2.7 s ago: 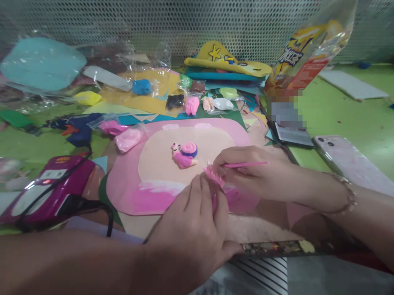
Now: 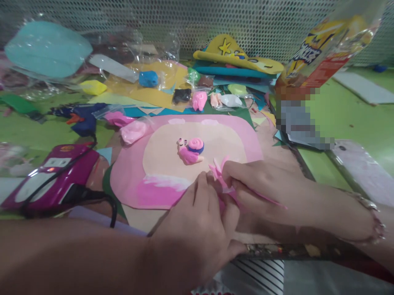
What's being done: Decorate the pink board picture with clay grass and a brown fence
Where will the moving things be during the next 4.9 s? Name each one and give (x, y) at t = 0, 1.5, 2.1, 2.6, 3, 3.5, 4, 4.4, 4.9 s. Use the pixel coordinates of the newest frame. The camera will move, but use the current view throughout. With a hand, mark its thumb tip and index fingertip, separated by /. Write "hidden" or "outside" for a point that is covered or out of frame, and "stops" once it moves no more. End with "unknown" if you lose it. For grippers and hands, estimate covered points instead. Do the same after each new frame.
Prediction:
thin pink clay sculpting tool: (255, 192) (264, 175) (253, 183) (259, 173) (255, 172) (252, 177) (256, 192) (252, 193) (254, 178)
left hand: (240, 243)/(227, 194) (240, 239)/(227, 187) (241, 240)/(226, 185) (243, 241)/(225, 191) (242, 238)/(225, 192) (243, 239)/(226, 193) (243, 239)/(226, 192) (243, 241)/(227, 194) (241, 241)/(227, 196)
right hand: (235, 189)/(243, 195) (244, 170)/(243, 178) (236, 180)/(235, 189) (241, 170)/(240, 179) (242, 171)/(240, 181) (236, 172)/(237, 184) (236, 187)/(245, 193) (232, 188)/(240, 191) (235, 170)/(235, 180)

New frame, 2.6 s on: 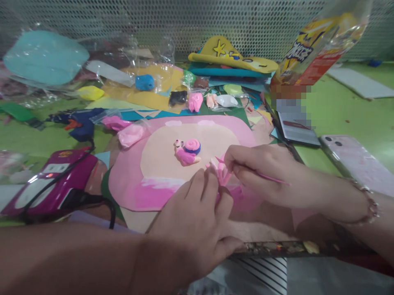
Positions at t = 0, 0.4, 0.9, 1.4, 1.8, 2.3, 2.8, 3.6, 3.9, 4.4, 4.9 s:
thin pink clay sculpting tool: (254, 171) (250, 171) (248, 175) (251, 191) (248, 192) (249, 176) (248, 178) (266, 166) (267, 157) (262, 131) (245, 130)
left hand: (241, 240)/(222, 191) (240, 236)/(222, 191) (241, 238)/(223, 193) (241, 238)/(224, 192) (242, 240)/(224, 194) (240, 240)/(224, 196) (240, 240)/(224, 195) (242, 236)/(225, 190) (241, 233)/(225, 190) (245, 239)/(244, 196) (254, 270)/(258, 211)
right hand: (237, 169)/(236, 178) (238, 170)/(236, 180) (232, 171)/(233, 183) (232, 187)/(241, 192) (229, 188)/(236, 190) (231, 170)/(231, 179) (228, 175)/(236, 185) (248, 161)/(239, 165) (250, 154)/(243, 160) (242, 135)/(235, 143) (236, 135)/(237, 147)

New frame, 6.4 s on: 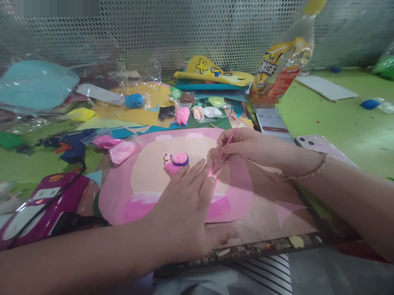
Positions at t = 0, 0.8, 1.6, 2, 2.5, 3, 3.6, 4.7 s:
left hand: (232, 230)/(214, 177) (236, 231)/(220, 172) (235, 227)/(221, 170) (229, 221)/(221, 172) (233, 224)/(219, 172) (228, 217)/(218, 171) (229, 215)/(221, 164) (228, 217)/(225, 181)
right hand: (219, 152)/(221, 153) (218, 153)/(218, 150) (218, 155)/(218, 155) (218, 149)/(219, 148) (219, 146)/(217, 145) (229, 151)/(223, 153) (230, 153)/(225, 155) (223, 156)/(220, 159)

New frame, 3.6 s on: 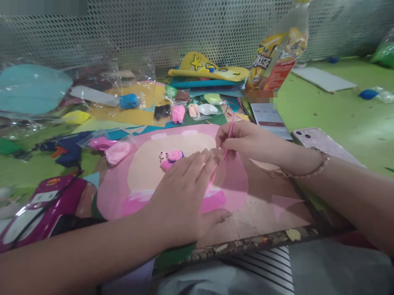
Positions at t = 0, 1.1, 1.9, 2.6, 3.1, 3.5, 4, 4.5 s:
thin pink clay sculpting tool: (230, 136) (225, 143) (226, 140) (225, 145) stops
left hand: (226, 211)/(217, 161) (225, 214)/(222, 178) (224, 212)/(220, 176) (225, 214)/(221, 182) (225, 213)/(220, 184) (224, 214)/(219, 183) (225, 214)/(223, 176) (225, 213)/(222, 177)
right hand: (225, 149)/(220, 152) (218, 153)/(215, 156) (221, 151)/(218, 151) (220, 156)/(217, 158) (217, 157)/(215, 160) (214, 158)/(214, 161) stops

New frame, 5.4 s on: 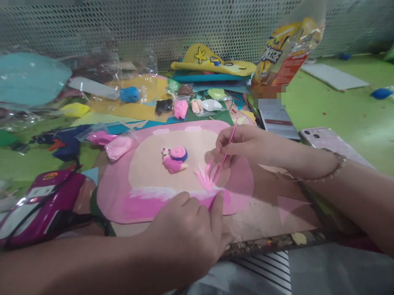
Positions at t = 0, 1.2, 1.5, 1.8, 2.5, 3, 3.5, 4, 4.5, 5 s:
thin pink clay sculpting tool: (230, 141) (227, 146) (226, 148) (229, 148) (219, 147) (215, 141) (210, 149) stops
left hand: (228, 232)/(221, 198) (222, 219)/(213, 184) (223, 217)/(214, 188) (224, 219)/(214, 191) (226, 219)/(212, 197) (222, 215)/(204, 189) (216, 211)/(195, 187) (215, 210)/(196, 184) (216, 211)/(194, 194) (218, 212)/(197, 190)
right hand: (220, 154)/(221, 157) (217, 156)/(217, 159) (217, 158)/(216, 161) (218, 162)/(210, 167) (222, 151)/(195, 137) (205, 152)/(206, 157) (205, 155)/(206, 163) (206, 153)/(208, 163) (206, 156)/(209, 166) (205, 157)/(208, 167)

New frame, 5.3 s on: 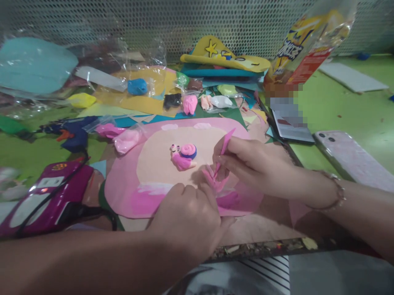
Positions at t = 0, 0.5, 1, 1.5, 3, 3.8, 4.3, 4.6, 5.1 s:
thin pink clay sculpting tool: (222, 152) (223, 151) (223, 149) (237, 137) (227, 153) (227, 153) (231, 149) (231, 149) (223, 150)
left hand: (224, 209)/(205, 181) (226, 211)/(204, 187) (228, 212)/(208, 188) (225, 210)/(212, 177) (216, 212)/(201, 186) (217, 211)/(204, 177) (219, 209)/(204, 171) (222, 211)/(204, 170) (225, 211)/(204, 169)
right hand: (220, 157)/(221, 167) (219, 154)/(221, 166) (218, 153)/(219, 163) (230, 142)/(232, 150) (221, 161)/(219, 165) (223, 160)/(217, 164) (226, 155)/(222, 159) (228, 154)/(224, 158) (228, 154)/(209, 146)

